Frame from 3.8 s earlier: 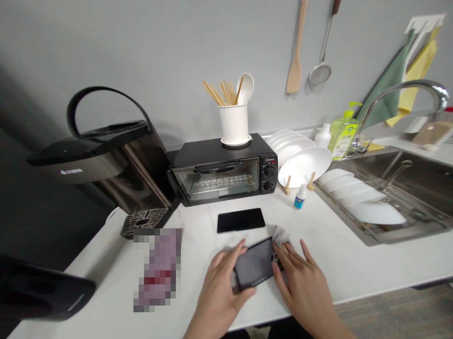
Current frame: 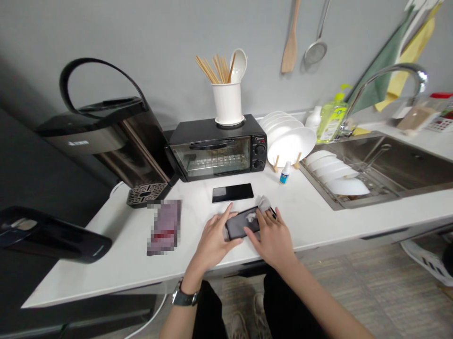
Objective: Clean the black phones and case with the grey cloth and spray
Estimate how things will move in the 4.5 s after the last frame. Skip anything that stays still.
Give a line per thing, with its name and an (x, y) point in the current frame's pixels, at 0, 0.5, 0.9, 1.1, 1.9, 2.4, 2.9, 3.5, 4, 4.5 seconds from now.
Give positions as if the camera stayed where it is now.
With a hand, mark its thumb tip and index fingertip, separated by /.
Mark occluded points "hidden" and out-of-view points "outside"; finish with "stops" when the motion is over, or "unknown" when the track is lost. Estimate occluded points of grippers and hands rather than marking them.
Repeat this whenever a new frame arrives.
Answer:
grey cloth: (263, 207) (250, 219) (258, 206) (239, 221) (236, 224) (263, 213) (243, 230) (237, 225) (268, 219) (239, 223)
left hand: (240, 238)/(234, 203) (238, 240)/(232, 205) (240, 242)/(229, 206) (235, 242)/(230, 207) (230, 242)/(232, 208) (242, 244)/(238, 208) (240, 245)/(236, 208) (232, 242)/(237, 209) (243, 246)/(240, 208) (236, 242)/(239, 209)
right hand: (247, 227)/(255, 211) (250, 237)/(245, 231) (246, 230)/(249, 213) (230, 248)/(228, 231) (229, 245)/(223, 238) (257, 227)/(259, 212) (243, 245)/(244, 249) (233, 243)/(231, 241) (269, 231)/(266, 221) (230, 242)/(234, 235)

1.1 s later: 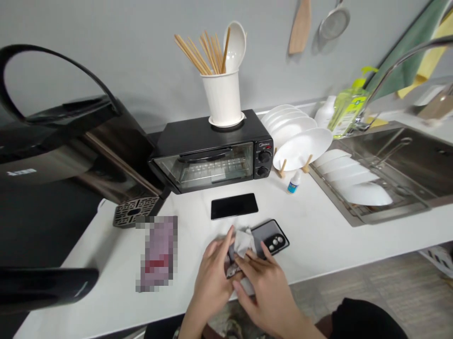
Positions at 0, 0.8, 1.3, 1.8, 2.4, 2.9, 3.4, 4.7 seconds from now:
grey cloth: (243, 244) (239, 248) (270, 233) (249, 254) (241, 248) (277, 240) (243, 246) (276, 238)
left hand: (239, 267)/(231, 227) (234, 269)/(234, 230) (247, 271)/(241, 230) (245, 271)/(239, 230) (236, 268)/(240, 230) (249, 273)/(244, 232) (241, 268)/(243, 231) (250, 274)/(245, 233)
right hand: (234, 281)/(230, 258) (232, 276)/(225, 265) (264, 250)/(266, 231) (249, 276)/(250, 277) (238, 271)/(235, 267) (278, 256)/(274, 241) (234, 270)/(238, 259) (278, 260)/(274, 250)

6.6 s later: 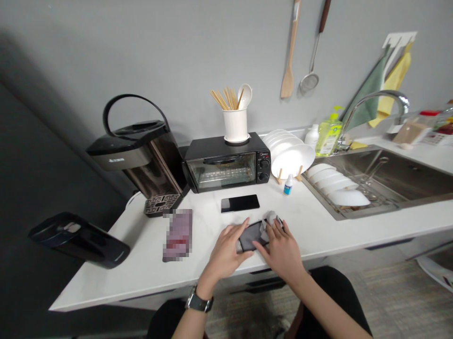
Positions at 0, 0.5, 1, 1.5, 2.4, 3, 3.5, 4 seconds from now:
grey cloth: (269, 222) (256, 239) (246, 233) (270, 224) (243, 235) (263, 222) (276, 224) (257, 240)
left hand: (252, 253)/(250, 219) (249, 254)/(247, 218) (242, 250)/(247, 218) (253, 251)/(250, 218) (240, 249)/(246, 218) (248, 250)/(247, 217) (253, 253)/(249, 217) (251, 253)/(248, 219)
right hand: (256, 240)/(266, 224) (254, 262)/(255, 248) (230, 257)/(240, 241) (267, 242)/(272, 227) (231, 260)/(235, 242) (250, 242)/(254, 226) (274, 239)/(270, 226) (259, 255)/(252, 244)

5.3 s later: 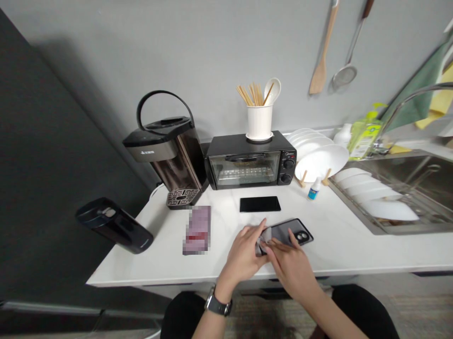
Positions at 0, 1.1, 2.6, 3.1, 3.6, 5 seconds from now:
grey cloth: (265, 238) (296, 223) (289, 220) (273, 235) (288, 218) (300, 216)
left hand: (267, 255)/(268, 218) (273, 255)/(271, 220) (270, 253)/(268, 219) (271, 254)/(268, 219) (271, 252)/(265, 220) (268, 244)/(272, 245)
right hand: (268, 250)/(260, 246) (287, 237)/(284, 228) (273, 245)/(277, 228) (272, 251)/(269, 237) (283, 234)/(284, 222) (302, 237)/(294, 218)

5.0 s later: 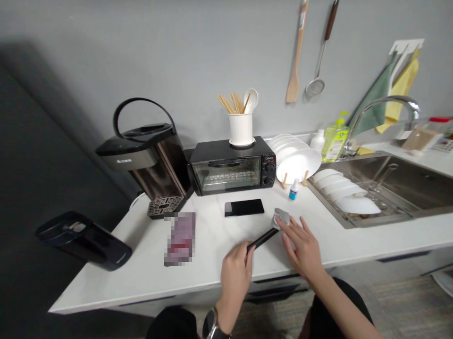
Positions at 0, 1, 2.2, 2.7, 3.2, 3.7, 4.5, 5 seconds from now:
grey cloth: (280, 218) (247, 239) (249, 239) (263, 220) (274, 214) (263, 228) (276, 214) (258, 234)
right hand: (283, 237)/(274, 219) (246, 281)/(239, 248) (247, 287)/(240, 249) (258, 249)/(254, 226) (273, 230)/(268, 212) (267, 248)/(258, 228) (276, 230)/(269, 213) (260, 257)/(252, 235)

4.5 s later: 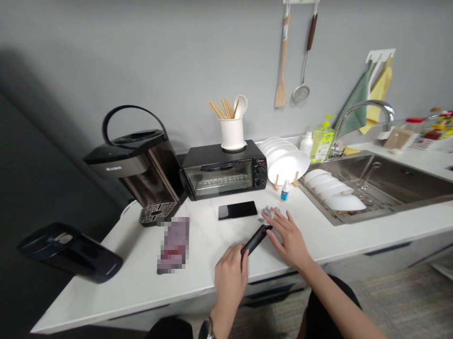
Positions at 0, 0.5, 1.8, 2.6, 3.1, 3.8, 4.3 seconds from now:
phone in grey-black case: (255, 240) (257, 238) (258, 238) (255, 241) (259, 238) (256, 240) (250, 228)
grey cloth: (268, 216) (250, 236) (244, 239) (266, 218) (256, 231) (267, 219) (266, 232)
left hand: (244, 250)/(247, 252) (242, 254)/(246, 255) (239, 257)/(244, 263) (245, 252)/(246, 251) (243, 254)/(247, 255) (245, 252)/(247, 252) (249, 227)/(250, 228)
right hand: (269, 231)/(261, 214) (253, 259)/(245, 237) (238, 289)/(233, 250) (260, 241)/(259, 216) (254, 261)/(251, 231) (261, 246)/(259, 219) (269, 241)/(263, 220)

